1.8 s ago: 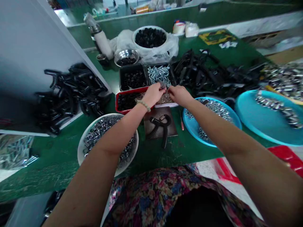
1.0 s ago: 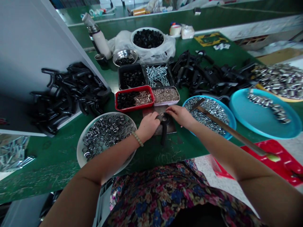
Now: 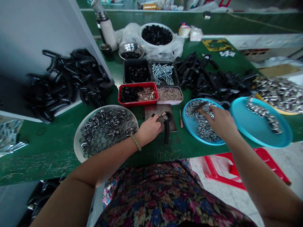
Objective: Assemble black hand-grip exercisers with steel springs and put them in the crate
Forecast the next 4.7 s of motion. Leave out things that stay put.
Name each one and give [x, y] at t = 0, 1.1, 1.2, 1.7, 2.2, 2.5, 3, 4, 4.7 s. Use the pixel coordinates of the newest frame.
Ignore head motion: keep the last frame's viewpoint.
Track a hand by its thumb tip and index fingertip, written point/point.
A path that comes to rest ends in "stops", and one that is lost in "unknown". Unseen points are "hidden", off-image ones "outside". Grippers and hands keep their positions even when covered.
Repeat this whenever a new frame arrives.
wooden-handled hammer: [222, 129] [189, 119] [185, 122] [200, 117] [202, 124] [202, 125] [200, 127] [215, 125] [219, 136]
left hand: [161, 126]/[158, 127] [161, 127]/[158, 128] [159, 121]/[156, 121] [168, 90]/[167, 90] [165, 115]/[164, 116] [166, 118]/[163, 118] [164, 124]/[163, 124] [136, 95]/[136, 93] [154, 115]/[153, 112]
right hand: [200, 114]/[201, 108] [184, 119]/[180, 108] [184, 122]/[179, 111] [199, 122]/[196, 110] [199, 126]/[196, 116] [198, 127]/[195, 118] [196, 128]/[192, 120] [205, 121]/[206, 113] [182, 122]/[179, 130]

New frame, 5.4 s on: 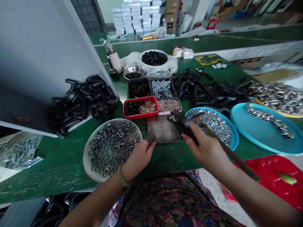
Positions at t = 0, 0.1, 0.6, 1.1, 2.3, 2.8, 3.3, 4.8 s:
black hand-grip exerciser: [182, 125] [171, 134] [120, 148] [66, 163] stops
black adjustment knob: hidden hidden hidden [137, 89] [159, 123] [163, 140] [160, 141] [208, 144]
silver bolt: hidden hidden hidden hidden [165, 123] [161, 138] [158, 138] [202, 135]
left hand: [157, 144]/[160, 142] [164, 150]/[168, 148] unknown
right hand: [181, 136]/[179, 126] [173, 141]/[171, 135] [160, 94]/[163, 95] [159, 92]/[160, 94] [163, 126]/[163, 122] [167, 138]/[165, 133] [162, 141]/[159, 139] [210, 146]/[206, 139]

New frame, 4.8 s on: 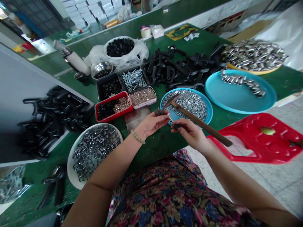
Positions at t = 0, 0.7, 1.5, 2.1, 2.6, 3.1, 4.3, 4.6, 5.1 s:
black plastic grip handle: hidden hidden hidden [111, 152] [111, 154] [130, 144] [133, 142] [134, 144] [132, 142]
black adjustment knob: [177, 127] [151, 132] [147, 129] [143, 145] [145, 141] [145, 136] [146, 145] [146, 150] [142, 143]
silver bolt: [171, 120] [147, 128] [142, 125] [137, 140] [140, 137] [141, 131] [144, 141] [141, 144] [138, 140]
small steel nut: [169, 116] [143, 127] [139, 123] [134, 138] [134, 136] [140, 129] [143, 139] hidden hidden
left hand: [168, 116]/[169, 113] [135, 128]/[143, 132] [71, 118]/[66, 115] [120, 135]/[133, 124] [125, 132]/[134, 131] [130, 131]/[128, 125] [140, 142]/[139, 132] [141, 147]/[141, 136] [139, 141]/[135, 130]
right hand: [178, 128]/[174, 123] [152, 132]/[151, 128] [147, 129]/[147, 125] [148, 147]/[137, 146] [149, 144]/[140, 142] [150, 139]/[140, 135] [153, 150]/[142, 149] [147, 150]/[142, 149] [141, 144]/[142, 136]

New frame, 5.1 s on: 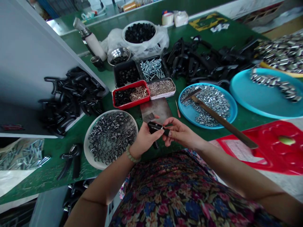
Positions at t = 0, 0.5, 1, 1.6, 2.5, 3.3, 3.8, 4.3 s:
wooden-handled hammer: [218, 118] [218, 118] [218, 118] [218, 118] [208, 109] [177, 104] [216, 112] [229, 115]
black plastic grip handle: [154, 130] [149, 116] [150, 110] [153, 112] [153, 113] [155, 110] [153, 108] [156, 110]
left hand: [164, 130]/[158, 119] [156, 120]/[153, 109] [154, 116]/[153, 110] [155, 118]/[152, 105] [156, 117]/[152, 105] [155, 117]/[151, 106] [155, 109]/[157, 106] [161, 103]/[155, 99]
right hand: [169, 132]/[166, 125] [146, 98]/[146, 98] [134, 88]/[134, 86] [157, 103]/[158, 105] [195, 103]/[197, 99] [173, 102]/[168, 96] [196, 104]/[197, 98] unknown

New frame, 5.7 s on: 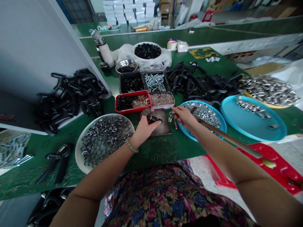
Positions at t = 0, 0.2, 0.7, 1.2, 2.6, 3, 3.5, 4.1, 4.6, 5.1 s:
black plastic grip handle: [152, 119] [152, 118] [154, 121] [156, 124] [154, 134] [151, 140] [151, 142] [146, 118] [146, 128] [146, 128]
black hooked grip handle: hidden hidden hidden hidden [166, 131] [178, 140] [170, 143] [153, 112] [149, 115] [149, 115]
steel coil spring: [172, 112] [171, 110] [162, 119] [164, 123] [154, 116] [157, 122] [157, 125] [155, 116] [158, 122] [157, 121]
left hand: [159, 122]/[153, 111] [161, 122]/[153, 109] [164, 123]/[158, 109] [166, 125]/[165, 118] [158, 119]/[155, 122] [160, 126]/[155, 128] [161, 126]/[153, 131] [149, 123]/[150, 117] [139, 101]/[139, 100] [140, 97]/[139, 97]
right hand: [170, 107]/[175, 111] [170, 107]/[174, 112] [165, 116]/[166, 117] [167, 122]/[165, 121] [170, 119]/[167, 121] [166, 114]/[166, 126] [161, 117]/[163, 127] [147, 98]/[148, 101] [145, 97]/[143, 97] [160, 116]/[161, 118]

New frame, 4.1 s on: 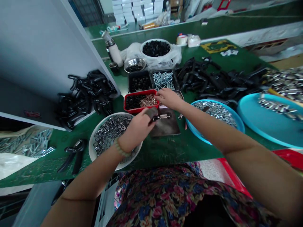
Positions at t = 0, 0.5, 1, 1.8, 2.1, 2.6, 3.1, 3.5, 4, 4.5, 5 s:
wooden-handled hammer: [235, 135] [235, 135] [235, 135] [235, 135] [231, 131] [186, 123] [223, 127] stops
black plastic grip handle: [154, 118] [155, 127] [155, 127] [157, 127] [161, 127] [161, 126] [160, 121] [156, 128] stops
black hooked grip handle: [162, 112] [158, 115] [158, 115] [161, 116] [160, 119] [160, 116] [166, 128] stops
steel coil spring: [164, 116] [166, 122] [166, 121] [166, 121] [166, 120] [166, 119] [169, 115] [162, 117] stops
left hand: [158, 123]/[159, 118] [148, 100]/[147, 100] [148, 97]/[148, 97] [157, 118]/[159, 118] [160, 120]/[159, 121] [158, 128]/[157, 125] [160, 123]/[160, 127] [168, 97]/[165, 98] [167, 92]/[168, 95] [157, 111]/[159, 111] [159, 119]/[158, 120]
right hand: [156, 98]/[157, 101] [153, 96]/[152, 97] [169, 116]/[170, 118] [173, 119]/[172, 115] [206, 121]/[209, 118] [178, 117]/[176, 114] [192, 108]/[193, 105] [171, 98]/[171, 98] [175, 97]/[172, 97] [167, 112]/[165, 113] [165, 114]/[165, 115]

